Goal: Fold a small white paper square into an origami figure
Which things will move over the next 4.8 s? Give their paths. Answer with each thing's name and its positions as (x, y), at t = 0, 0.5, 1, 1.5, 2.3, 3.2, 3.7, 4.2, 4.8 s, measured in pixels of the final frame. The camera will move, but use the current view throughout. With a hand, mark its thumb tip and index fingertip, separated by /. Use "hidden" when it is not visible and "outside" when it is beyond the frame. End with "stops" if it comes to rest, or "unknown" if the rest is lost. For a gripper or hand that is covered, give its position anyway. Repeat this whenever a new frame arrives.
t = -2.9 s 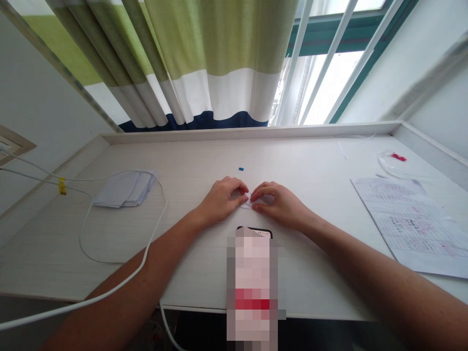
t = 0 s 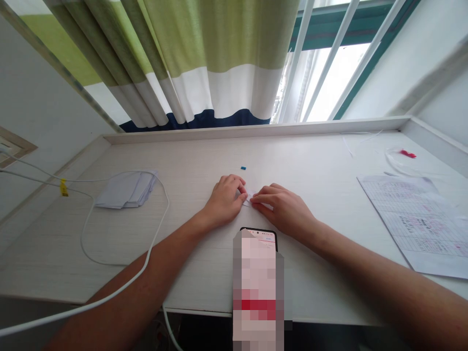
left hand: (245, 194)/(244, 196) (244, 191)/(245, 193) (250, 198)/(251, 201) (251, 203)/(256, 197) (249, 204)/(258, 194) (252, 203)/(258, 196) stops
right hand: (255, 202)/(251, 206) (255, 209)/(251, 209) (256, 206)/(252, 208) (261, 203)/(255, 207) (259, 199)/(255, 205) (260, 196)/(259, 198) stops

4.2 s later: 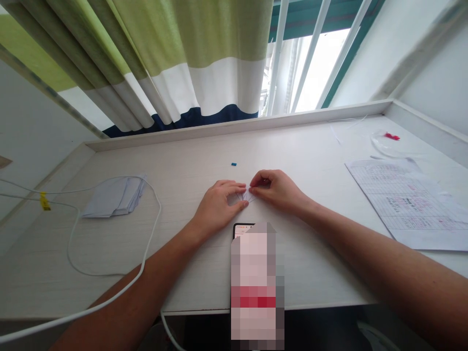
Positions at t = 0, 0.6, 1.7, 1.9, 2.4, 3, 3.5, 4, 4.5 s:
small folded white paper: (247, 195) (248, 194) (247, 196) (248, 196) (247, 194) (245, 192) (248, 180) (247, 182) (246, 185)
left hand: (246, 200)/(249, 190) (247, 201)/(250, 191) (243, 196)/(250, 190) (244, 196)/(249, 189) (241, 193)/(246, 187) (241, 193)/(241, 189) (250, 189)/(255, 190) (255, 191)/(257, 195) (257, 197)/(256, 200)
right hand: (252, 188)/(251, 189) (251, 188)/(251, 190) (252, 188)/(249, 190) (252, 188)/(250, 191) (253, 185)/(248, 190) (249, 189)/(250, 186) (252, 177)/(251, 162) (253, 179)/(252, 180) (250, 180)/(252, 185)

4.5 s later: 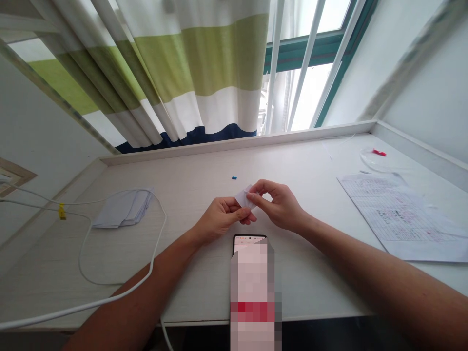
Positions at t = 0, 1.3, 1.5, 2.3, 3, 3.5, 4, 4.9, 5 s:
left hand: (254, 208)/(254, 212) (254, 213)/(254, 214) (255, 214)/(255, 217) (254, 215)/(255, 216) (254, 209)/(252, 218) (252, 206)/(255, 213) (246, 198)/(246, 198) stops
right hand: (248, 193)/(250, 198) (246, 195)/(251, 194) (245, 199)/(250, 194) (250, 187)/(246, 193) (247, 194)/(245, 198) (245, 196)/(244, 195) (247, 193)/(245, 197) (244, 198)/(241, 203) (243, 197)/(242, 201)

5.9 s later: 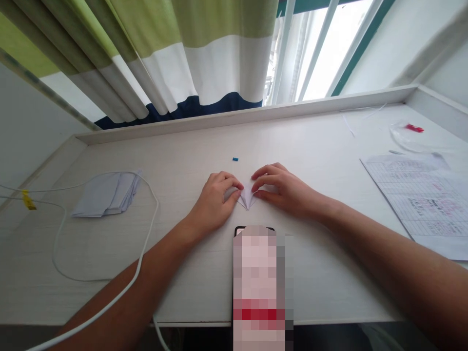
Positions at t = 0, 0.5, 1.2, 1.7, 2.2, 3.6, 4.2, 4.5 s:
left hand: (238, 190)/(245, 190) (242, 193)/(248, 189) (246, 204)/(249, 189) (247, 203)/(249, 189) (246, 203)/(249, 189) (247, 198)/(249, 189) stops
right hand: (256, 192)/(252, 196) (256, 197)/(254, 200) (256, 193)/(254, 197) (251, 192)/(252, 194) (250, 189)/(253, 194) (251, 191)/(252, 192) (255, 187)/(257, 192) (252, 184)/(255, 186)

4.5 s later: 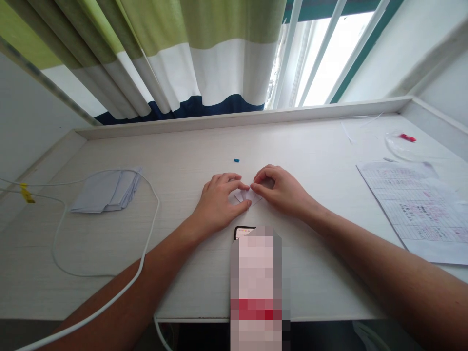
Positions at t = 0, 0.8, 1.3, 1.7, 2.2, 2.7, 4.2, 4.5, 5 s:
left hand: (247, 199)/(248, 191) (249, 198)/(248, 190) (251, 198)/(247, 190) (239, 188)/(241, 183) (245, 199)/(248, 199) stops
right hand: (253, 185)/(256, 187) (247, 187)/(255, 190) (248, 192)/(252, 189) (248, 194)/(254, 191) (249, 193)/(253, 196) (252, 202)/(251, 196) (249, 206)/(251, 195) (252, 197)/(252, 196) (248, 204)/(250, 195)

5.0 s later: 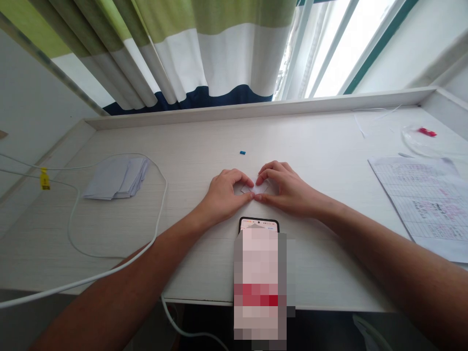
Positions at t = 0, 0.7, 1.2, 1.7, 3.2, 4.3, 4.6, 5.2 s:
small folded white paper: (251, 190) (249, 190) (250, 191) (255, 184) (259, 185) (262, 173) (264, 178) (264, 173)
left hand: (251, 192)/(253, 187) (257, 195)/(253, 188) (258, 195)/(252, 189) (252, 193)/(252, 192) (252, 193)/(257, 194) (256, 184)/(252, 176) (260, 185)/(255, 176) (259, 180)/(251, 176)
right hand: (254, 196)/(256, 187) (260, 193)/(257, 190) (260, 192)/(256, 189) (261, 187)/(259, 190) (261, 188)/(254, 179) (267, 168)/(268, 170) (270, 168)/(269, 170) (273, 164)/(269, 170)

